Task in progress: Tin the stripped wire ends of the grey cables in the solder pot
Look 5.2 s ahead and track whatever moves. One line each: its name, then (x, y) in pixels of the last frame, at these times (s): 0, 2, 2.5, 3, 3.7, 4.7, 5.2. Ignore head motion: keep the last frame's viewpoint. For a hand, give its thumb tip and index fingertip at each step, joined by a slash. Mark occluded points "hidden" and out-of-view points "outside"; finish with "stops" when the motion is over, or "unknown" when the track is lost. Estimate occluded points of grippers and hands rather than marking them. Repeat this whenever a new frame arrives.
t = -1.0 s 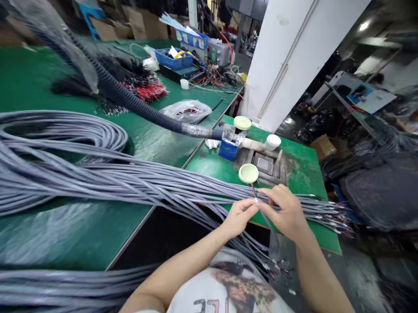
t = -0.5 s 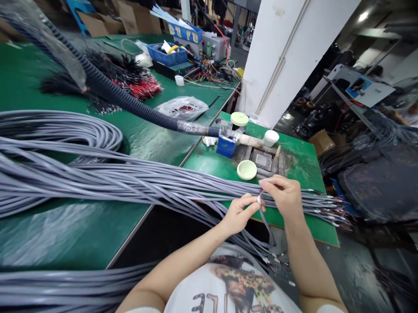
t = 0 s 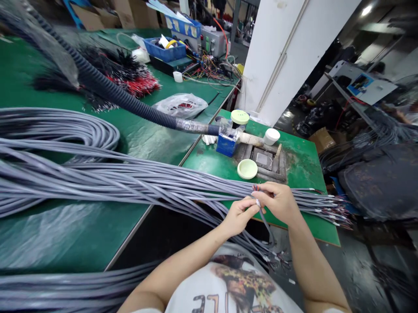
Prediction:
grey cable with stripped wire ends: (269, 230) (272, 201) (265, 199) (273, 192) (261, 175) (283, 251) (283, 263)
right hand: (254, 193)/(254, 197) (256, 159)/(255, 159) (249, 156)/(248, 158) (264, 149)/(263, 149) (270, 143)/(269, 144) (273, 226)/(271, 219) (274, 240)/(275, 232)

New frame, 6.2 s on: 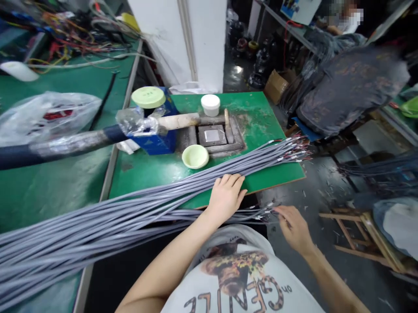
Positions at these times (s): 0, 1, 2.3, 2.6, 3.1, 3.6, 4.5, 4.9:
grey cable with stripped wire ends: hidden (258, 229) (246, 194) (245, 190) (230, 194) (225, 181) (226, 168) (225, 167)
left hand: (245, 191)/(246, 179) (246, 203)/(247, 199) (243, 196)/(241, 197) (235, 194)/(233, 196) (198, 194)/(200, 193) (192, 199)/(197, 195) (193, 199)/(197, 194) (192, 198)/(193, 195)
right hand: (281, 218)/(272, 210) (259, 201)/(252, 205) (243, 196)/(240, 192) (239, 190)/(240, 196) (196, 159)/(204, 165) (182, 157)/(192, 158) (210, 131)/(215, 133) (211, 132)/(214, 132)

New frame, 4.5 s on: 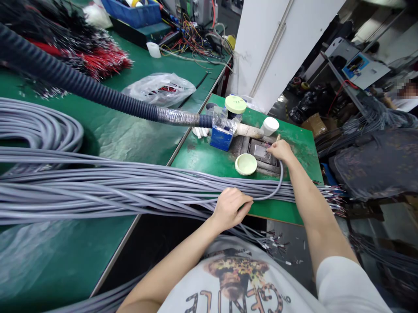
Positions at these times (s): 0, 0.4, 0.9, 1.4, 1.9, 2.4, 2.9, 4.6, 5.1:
grey cable with stripped wire ends: (277, 190) (276, 188) (278, 194) (273, 199) (279, 187) (275, 186) (281, 197) (301, 287) (291, 227)
left hand: (249, 204)/(253, 202) (249, 204)/(252, 202) (249, 204)/(252, 201) (248, 204)/(250, 203) (248, 203)/(250, 202) (248, 203)/(250, 201) (248, 202)/(250, 201) (313, 256)/(303, 247) (286, 202)/(285, 200)
right hand: (268, 150)/(270, 153) (267, 151)/(268, 152) (257, 154)/(266, 159) (247, 162)/(250, 166) (270, 147)/(273, 151) (267, 149)/(268, 151) (272, 151)/(274, 158) (305, 260)/(296, 264) (287, 192)/(288, 193)

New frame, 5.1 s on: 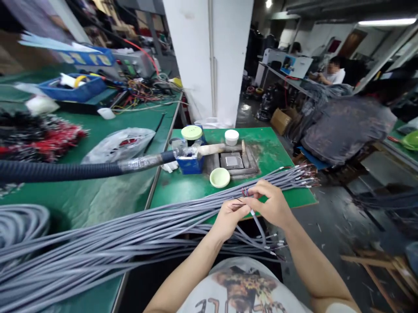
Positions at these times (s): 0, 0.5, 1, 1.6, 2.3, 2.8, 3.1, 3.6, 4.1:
grey cable with stripped wire ends: (261, 231) (247, 231) (258, 226) (247, 223) (239, 191) (239, 189) (238, 187) (234, 180) (232, 179)
left hand: (250, 208)/(252, 206) (243, 211)/(246, 213) (249, 209)/(248, 206) (225, 197)/(230, 200) (213, 213)/(215, 207) stops
right hand: (246, 198)/(249, 199) (244, 172)/(246, 179) (238, 195)/(242, 201) (241, 209)/(228, 208) (221, 165)/(219, 165) (218, 165)/(217, 166) (221, 161)/(221, 161) (236, 145)/(237, 146) (234, 146)/(235, 147)

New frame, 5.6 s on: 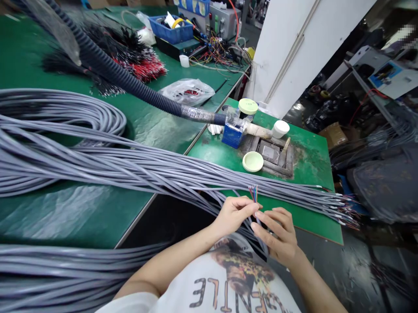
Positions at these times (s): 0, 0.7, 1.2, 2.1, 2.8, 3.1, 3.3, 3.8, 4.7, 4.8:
grey cable with stripped wire ends: (262, 239) (259, 245) (257, 251) (255, 231) (258, 246) (259, 251) (260, 250) (293, 266) hidden hidden
grey cable with stripped wire ends: hidden hidden hidden hidden hidden hidden hidden hidden (303, 229) (291, 244)
left hand: (259, 205)/(262, 211) (256, 207)/(260, 212) (252, 209)/(258, 214) (257, 205)/(258, 208) (263, 207)/(261, 218) (266, 213)/(262, 224) (266, 211)/(264, 221) (272, 219)/(274, 222) (267, 230)/(263, 229) (264, 242)/(261, 244)
right hand: (264, 232)/(252, 228) (259, 235)/(247, 232) (260, 240)/(244, 238) (259, 236)/(247, 228) (263, 241)/(253, 227) (264, 246)/(255, 233) (265, 246)/(256, 234) (305, 268)/(301, 259) (296, 225)/(285, 221) (324, 237)/(313, 230)

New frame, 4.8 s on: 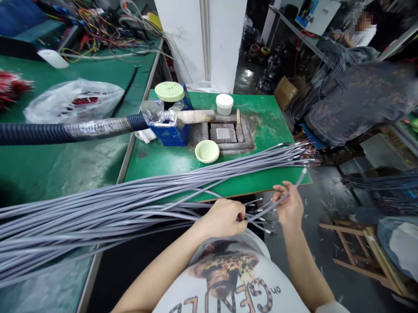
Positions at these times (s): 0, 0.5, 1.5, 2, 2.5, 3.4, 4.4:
grey cable with stripped wire ends: (268, 209) (249, 235) (250, 231) (250, 231) (249, 216) (238, 189) (251, 171)
left hand: (244, 221)/(243, 223) (238, 195)/(237, 200) (231, 189)/(232, 189) (230, 188)/(230, 187) (235, 191)/(234, 194) (218, 185)/(220, 184) (207, 186)/(212, 186)
right hand: (292, 188)/(283, 185) (243, 215)/(238, 216) (246, 199)/(242, 208) (244, 200)/(240, 210) (239, 201)/(241, 193) (211, 154)/(218, 160) (223, 126)/(233, 131)

